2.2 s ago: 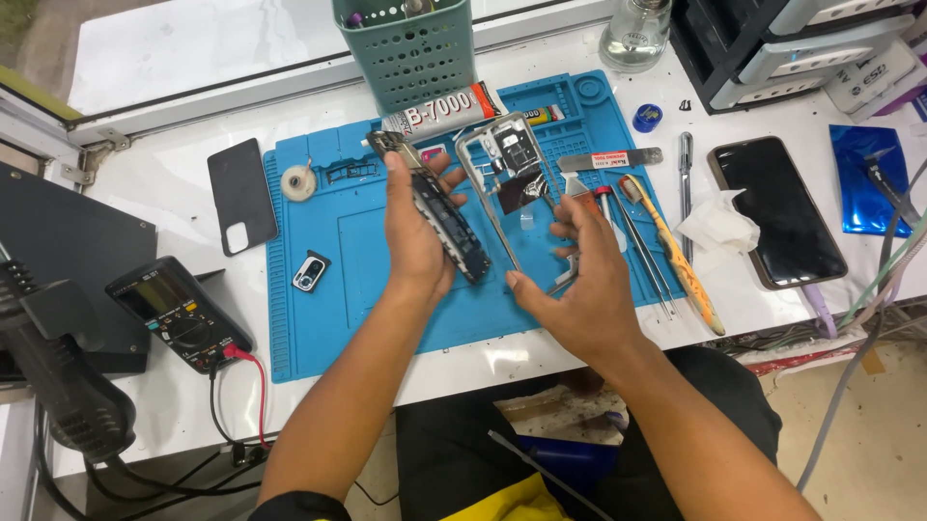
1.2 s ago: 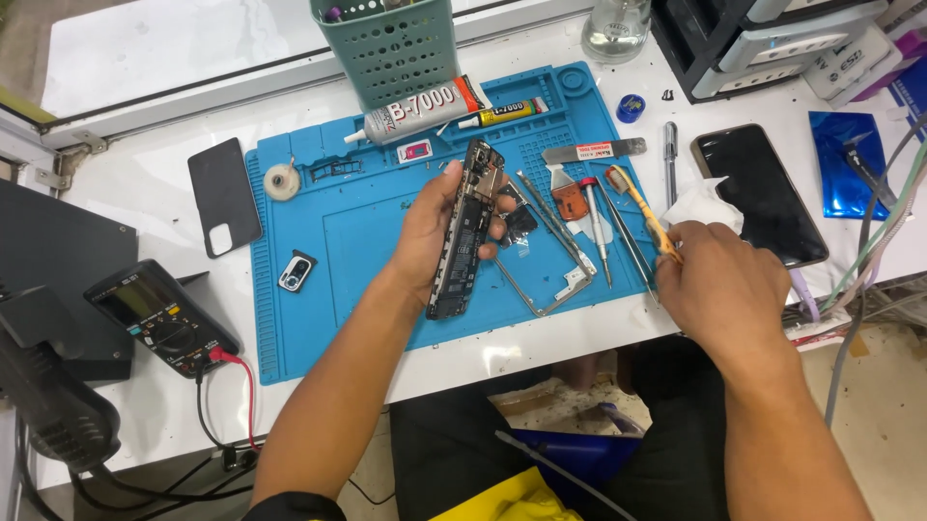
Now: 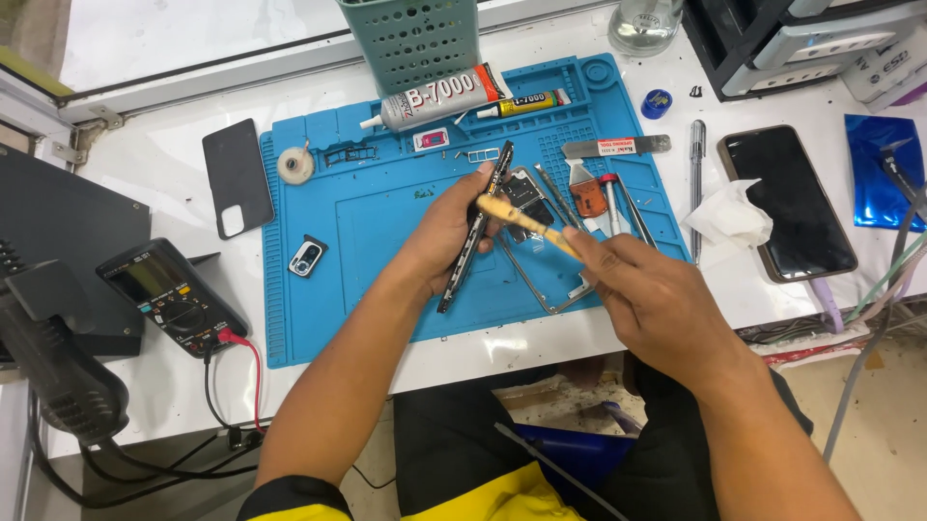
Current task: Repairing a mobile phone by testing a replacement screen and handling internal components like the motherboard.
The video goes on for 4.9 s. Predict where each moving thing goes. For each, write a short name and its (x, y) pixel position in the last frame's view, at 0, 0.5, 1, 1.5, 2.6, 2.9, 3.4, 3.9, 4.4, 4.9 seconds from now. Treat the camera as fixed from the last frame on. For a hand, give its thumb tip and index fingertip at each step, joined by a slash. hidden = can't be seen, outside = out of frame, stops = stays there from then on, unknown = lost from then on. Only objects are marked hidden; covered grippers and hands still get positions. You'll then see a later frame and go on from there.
opened phone body with exposed battery: (475, 227) (474, 229) (478, 235) (476, 234) (467, 221) (467, 214) (459, 204) (441, 193) (410, 178) (467, 202)
silver phone midframe: (546, 242) (546, 242) (546, 242) (546, 242) (546, 242) (546, 242) (546, 242) (543, 237) (556, 220) (552, 182)
yellow-orange toothbrush: (553, 239) (555, 232) (573, 210) (569, 219) (703, 175) (677, 207) (660, 217) (672, 237) stops
left hand: (489, 162)/(506, 193) (492, 166)/(501, 199) (497, 171)/(513, 195) (494, 170)/(513, 189) (467, 144)/(512, 180) (455, 141)/(502, 171) (420, 133)/(490, 151) (386, 128)/(463, 128) (338, 123)/(426, 99) (408, 143)/(485, 131)
right hand: (596, 277)/(570, 230) (603, 270)/(573, 224) (616, 258)/(598, 208) (604, 265)/(591, 216) (710, 219)/(724, 174) (683, 235)/(684, 211) (669, 230)/(667, 212) (539, 296)/(554, 288) (567, 283)/(573, 291) (569, 268)/(572, 276)

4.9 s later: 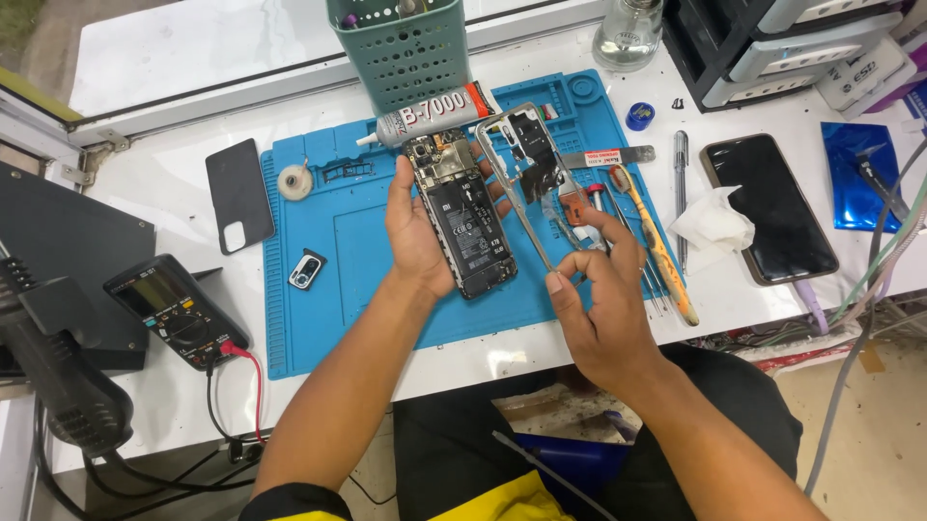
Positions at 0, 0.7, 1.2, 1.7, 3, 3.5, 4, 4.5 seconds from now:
opened phone body with exposed battery: (461, 214) (473, 226) (477, 221) (479, 220) (451, 206) (465, 208) (468, 212) (469, 214)
silver phone midframe: (536, 192) (485, 221) (483, 218) (481, 219) (451, 205) (465, 206) (468, 210) (469, 213)
left hand: (403, 158)/(477, 147) (410, 170)/(486, 169) (413, 171)/(493, 173) (412, 171)/(499, 172) (386, 161)/(448, 143) (402, 168)/(465, 141) (407, 172)/(476, 144) (410, 174)/(482, 157)
right hand: (557, 275)/(560, 282) (506, 299)/(509, 298) (501, 297)/(505, 297) (498, 300)/(502, 300) (513, 291)/(537, 248) (496, 296)/(495, 304) (493, 298)/(488, 299) (497, 296)/(489, 294)

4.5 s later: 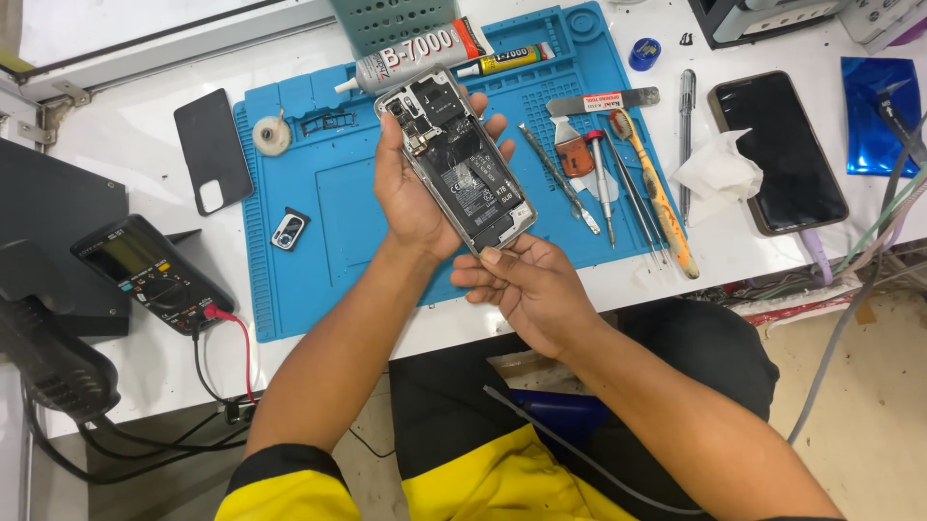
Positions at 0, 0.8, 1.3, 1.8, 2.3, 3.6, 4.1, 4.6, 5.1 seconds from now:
opened phone body with exposed battery: (455, 164) (451, 159) (458, 168) (472, 178) (489, 194) (514, 236) (515, 248) (514, 260) (521, 261)
silver phone midframe: (455, 162) (451, 158) (458, 166) (472, 177) (489, 192) (514, 234) (515, 247) (514, 258) (521, 260)
left hand: (387, 119)/(466, 97) (379, 107)/(470, 82) (395, 108)/(492, 89) (413, 112)/(516, 107) (433, 121)/(542, 133) (493, 161)/(569, 198) (506, 160)/(584, 218) (518, 175)/(588, 238) (532, 189)/(583, 249)
right hand: (487, 252)/(479, 249) (520, 226)/(495, 207) (528, 239)/(520, 250) (532, 233)/(515, 231) (538, 219)/(526, 221) (571, 186)/(548, 157) (588, 186)/(562, 214) (598, 193)/(578, 211) (576, 201)/(556, 210)

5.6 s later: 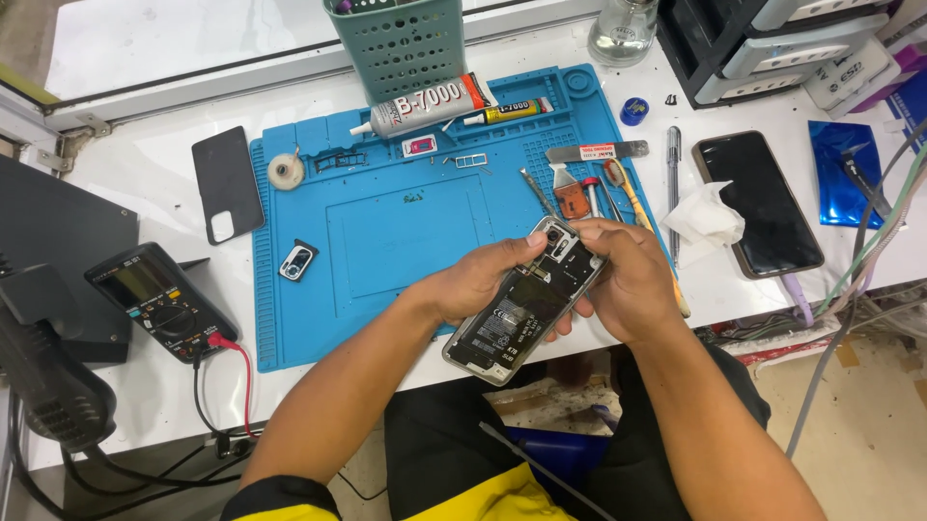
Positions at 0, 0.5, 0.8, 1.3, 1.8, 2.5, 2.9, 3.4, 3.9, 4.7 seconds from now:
opened phone body with exposed battery: (524, 301) (525, 310) (520, 302) (523, 300) (516, 256) (510, 241) (507, 237) (508, 225) (520, 233) (533, 234)
silver phone midframe: (524, 300) (525, 309) (520, 300) (523, 298) (516, 254) (510, 240) (507, 236) (508, 224) (520, 231) (533, 233)
left hand: (545, 235)/(584, 296) (559, 259)/(585, 276) (538, 229)/(590, 294) (535, 229)/(587, 294) (489, 185)/(549, 207) (473, 180)/(532, 188) (469, 182)/(525, 186) (462, 170)/(501, 181) (467, 150)/(466, 210) (491, 166)/(478, 226)
right hand: (588, 235)/(564, 238) (578, 242)/(547, 239) (599, 242)/(569, 233) (592, 236)/(567, 242) (565, 251)/(550, 295) (546, 257)/(532, 305) (546, 284)/(533, 314) (554, 241)/(527, 246) (562, 249)/(539, 252) (573, 247)/(551, 238)

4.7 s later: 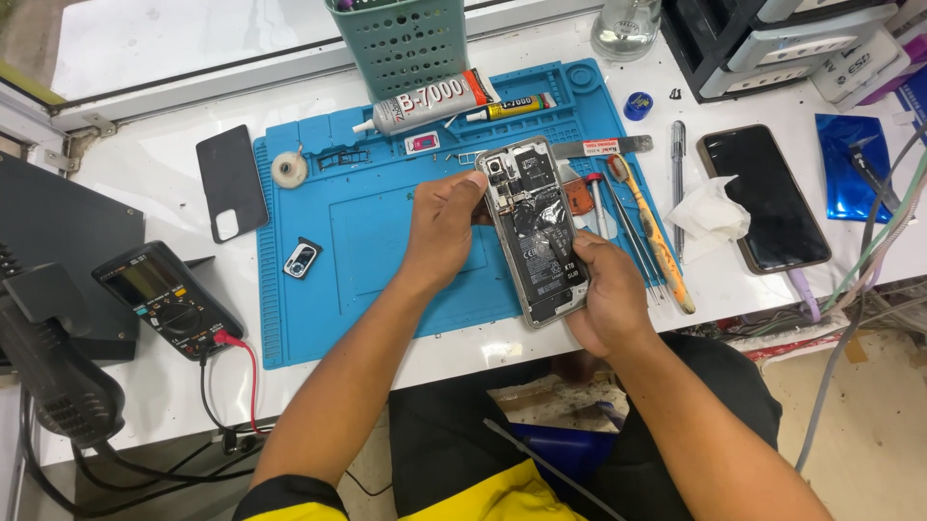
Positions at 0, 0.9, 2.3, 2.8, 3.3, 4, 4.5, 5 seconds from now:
opened phone body with exposed battery: (535, 232) (543, 225) (562, 217) (576, 207) (572, 206) (569, 206) (578, 205) (588, 201)
silver phone midframe: (535, 230) (543, 224) (562, 216) (576, 206) (572, 205) (570, 204) (578, 203) (588, 200)
left hand: (492, 164)/(479, 224) (505, 176)/(499, 221) (543, 219)/(561, 191) (546, 215)/(565, 187) (544, 228)/(562, 203) (543, 245)/(560, 213) (554, 240)/(568, 212) (565, 253)/(572, 187)
right hand: (574, 244)/(552, 236) (586, 244)/(568, 237) (599, 239)/(583, 236) (610, 230)/(597, 239) (614, 228)/(591, 229) (619, 231)/(591, 210) (628, 232)/(602, 203) (631, 227)/(607, 200)

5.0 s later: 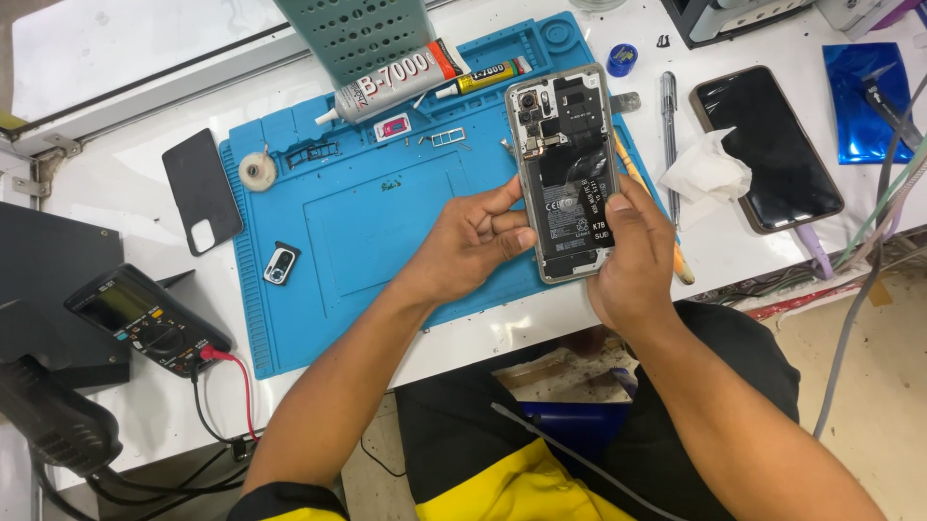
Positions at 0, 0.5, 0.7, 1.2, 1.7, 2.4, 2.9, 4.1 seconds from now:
opened phone body with exposed battery: (565, 175) (569, 173) (566, 175) (551, 180) (552, 184) (524, 202) (533, 192) (509, 225)
silver phone midframe: (565, 174) (569, 172) (566, 174) (551, 179) (552, 182) (523, 201) (532, 190) (509, 224)
left hand: (544, 235)/(546, 162) (549, 253)/(548, 164) (545, 254)/(545, 166) (516, 210)/(534, 199) (513, 216)/(521, 205) (465, 170)/(472, 184) (481, 170)/(491, 183) (446, 151)/(450, 182)
right hand: (614, 199)/(586, 172) (617, 201)/(593, 173) (619, 204)/(594, 175) (605, 205)/(575, 176) (610, 208)/(581, 177) (585, 213)/(549, 186) (594, 212)/(566, 189) (566, 227)/(526, 208)

